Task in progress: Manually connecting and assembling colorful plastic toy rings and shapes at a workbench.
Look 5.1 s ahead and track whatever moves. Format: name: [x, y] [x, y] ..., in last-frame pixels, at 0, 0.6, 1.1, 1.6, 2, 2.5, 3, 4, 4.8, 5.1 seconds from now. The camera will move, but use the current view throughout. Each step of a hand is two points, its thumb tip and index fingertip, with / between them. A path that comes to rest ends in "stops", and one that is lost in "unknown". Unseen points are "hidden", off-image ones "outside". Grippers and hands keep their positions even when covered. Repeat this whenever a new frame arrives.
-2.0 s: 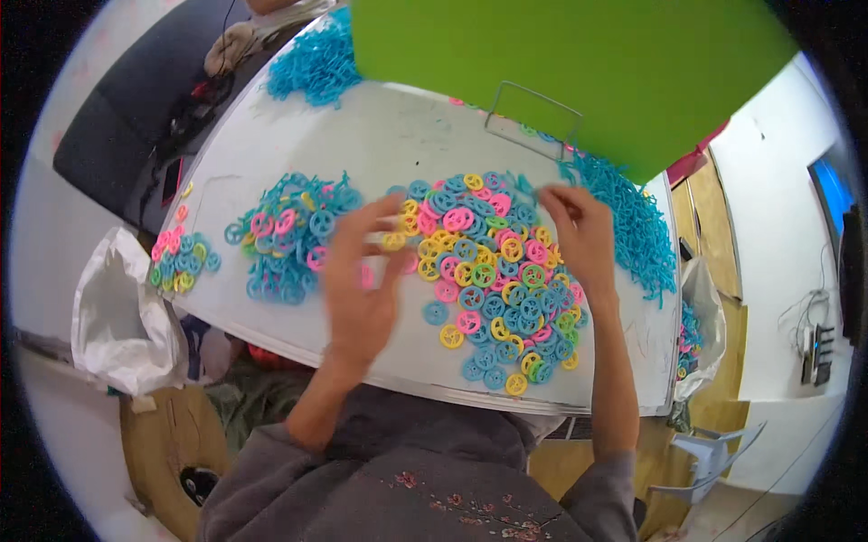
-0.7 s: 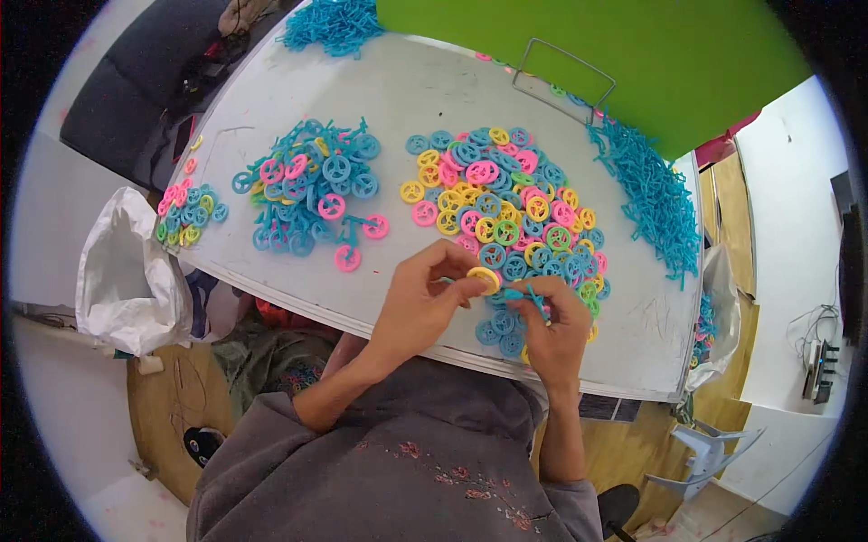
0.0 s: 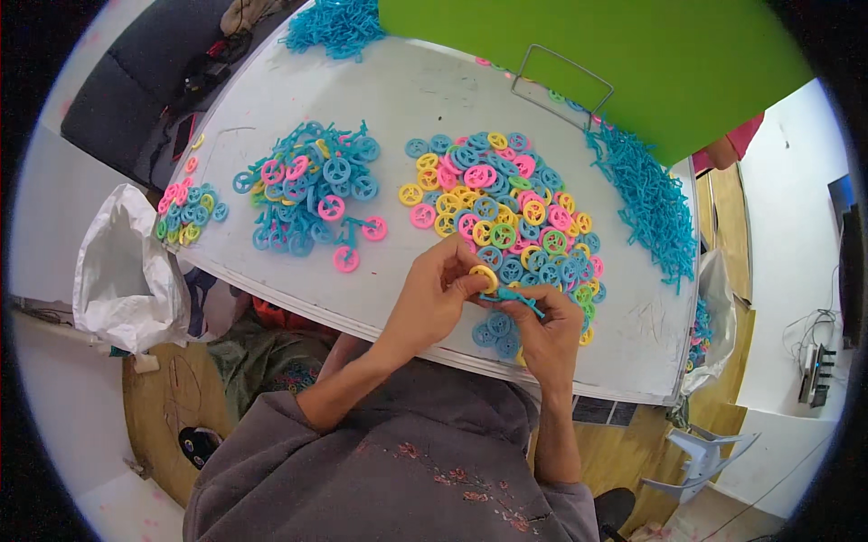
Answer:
teal plastic toy bicycle frame: [518, 297] [525, 280] [523, 282] [560, 294] [563, 282] [542, 292] [532, 284] [524, 270] [357, 153] [332, 137]
yellow plastic wheel: [483, 279] [500, 277] [490, 273] [527, 310] [524, 297] [517, 299] [516, 315] [511, 296] hidden hidden
yellow plastic wheel: hidden hidden hidden [482, 232] [489, 230] [506, 268] [506, 265] [500, 263] [333, 166] [308, 144]
left hand: [485, 277]/[480, 269] [480, 267]/[491, 265] [474, 272]/[483, 261] [484, 283]/[493, 257] [485, 232]/[479, 219] [506, 267]/[505, 260] [498, 265]/[504, 254] [487, 259]/[497, 247] [339, 163]/[338, 151] [309, 140]/[309, 133]
right hand: [503, 304]/[508, 291] [517, 280]/[509, 284] [516, 284]/[521, 284] [562, 283]/[570, 260] [551, 272]/[577, 257] [516, 291]/[529, 278] [515, 284]/[526, 262] [516, 271]/[521, 263] [507, 269]/[502, 243] [585, 235]/[575, 225]

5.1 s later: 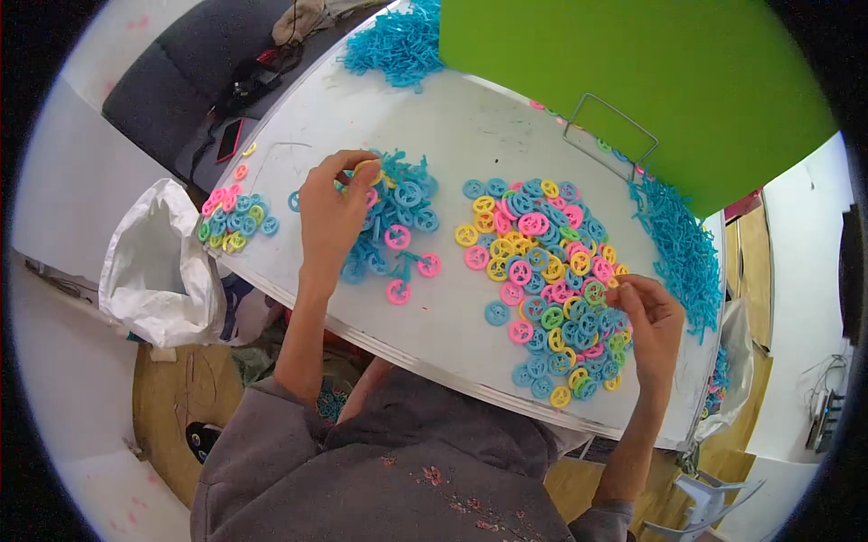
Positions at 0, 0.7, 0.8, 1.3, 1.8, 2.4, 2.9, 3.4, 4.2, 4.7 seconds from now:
teal plastic toy bicycle frame: hidden [639, 191] [646, 195] [585, 284] [612, 322] [582, 319] [570, 326] [576, 311] [566, 305] [563, 308]
yellow plastic wheel: [465, 236] [465, 236] [465, 236] [465, 236] [464, 230] [522, 272] [539, 306] stops
left hand: [374, 168]/[373, 161] [404, 243]/[411, 232] [415, 249]/[422, 239] [548, 284]/[570, 258] [465, 253]/[484, 227] [518, 269]/[515, 253] [538, 303]/[536, 296] [545, 301]/[548, 295] [541, 294]/[547, 288] [534, 290]/[542, 293]
right hand: [626, 287]/[617, 277] [640, 200]/[648, 194] [651, 198]/[657, 194] [610, 295]/[601, 285] [599, 321]/[603, 312] [565, 321]/[570, 309] [556, 332]/[560, 316] [554, 312]/[577, 286] [560, 308]/[563, 300] [557, 311]/[565, 303]

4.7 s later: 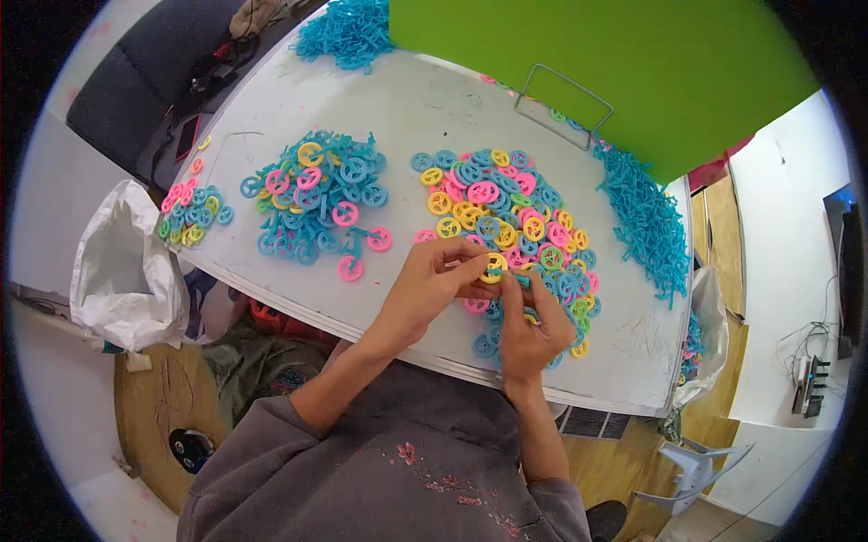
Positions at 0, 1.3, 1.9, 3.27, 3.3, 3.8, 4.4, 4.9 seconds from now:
teal plastic toy bicycle frame: [517, 275] [501, 263] [499, 264] [483, 273] [482, 272] [523, 283] [507, 289] [525, 283]
yellow plastic wheel: [492, 267] [477, 253] [480, 249] [461, 251] [457, 247] [463, 260] [468, 273] [486, 266]
left hand: [484, 258]/[494, 261] [469, 252]/[473, 237] [470, 250]/[474, 236] [459, 254]/[460, 237] [459, 251]/[460, 234] [445, 245]/[439, 227] [467, 268]/[463, 266] [472, 259]/[483, 251]
right hand: [511, 279]/[519, 270] [498, 264]/[500, 259] [496, 265]/[498, 259] [484, 283]/[489, 258] [483, 287]/[489, 258] [515, 294]/[523, 278] [508, 294]/[509, 278] [504, 284]/[516, 275]

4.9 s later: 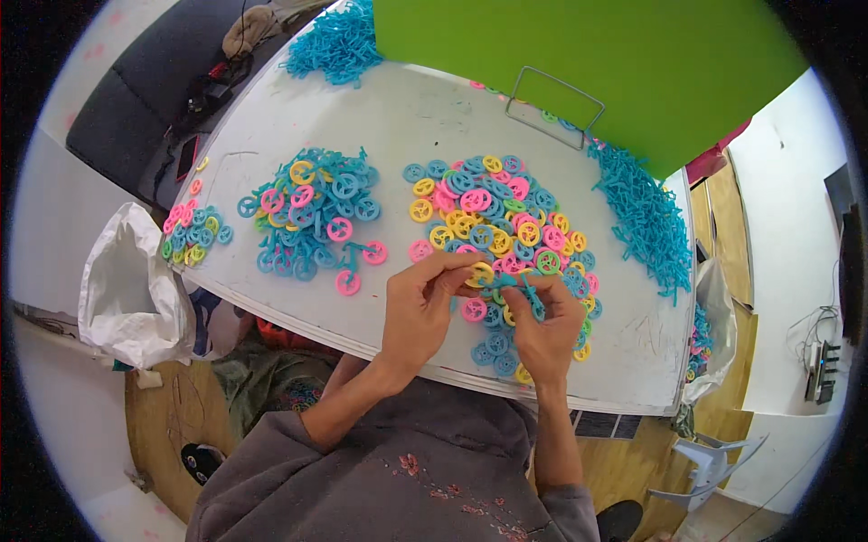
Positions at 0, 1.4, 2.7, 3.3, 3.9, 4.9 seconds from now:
teal plastic toy bicycle frame: [522, 289] [507, 284] [288, 156] hidden hidden hidden
yellow plastic wheel: [479, 275] [492, 313] hidden hidden hidden hidden
yellow plastic wheel: hidden [475, 280] [257, 170] hidden hidden hidden
teal plastic toy bicycle frame: hidden hidden [616, 199] [633, 198] [534, 269] [519, 270]
yellow plastic wheel: [420, 210] [420, 210] [420, 210] [420, 210] [420, 210] [475, 251]
left hand: [467, 268]/[477, 260] [450, 273]/[470, 262] [255, 171]/[254, 156] [305, 208]/[296, 187] [500, 273]/[508, 256] [468, 250]/[463, 240]
right hand: [501, 291]/[513, 282] [497, 279]/[484, 280] [615, 198]/[617, 184] [637, 190]/[631, 183] [558, 269]/[549, 257] [510, 278]/[517, 262]

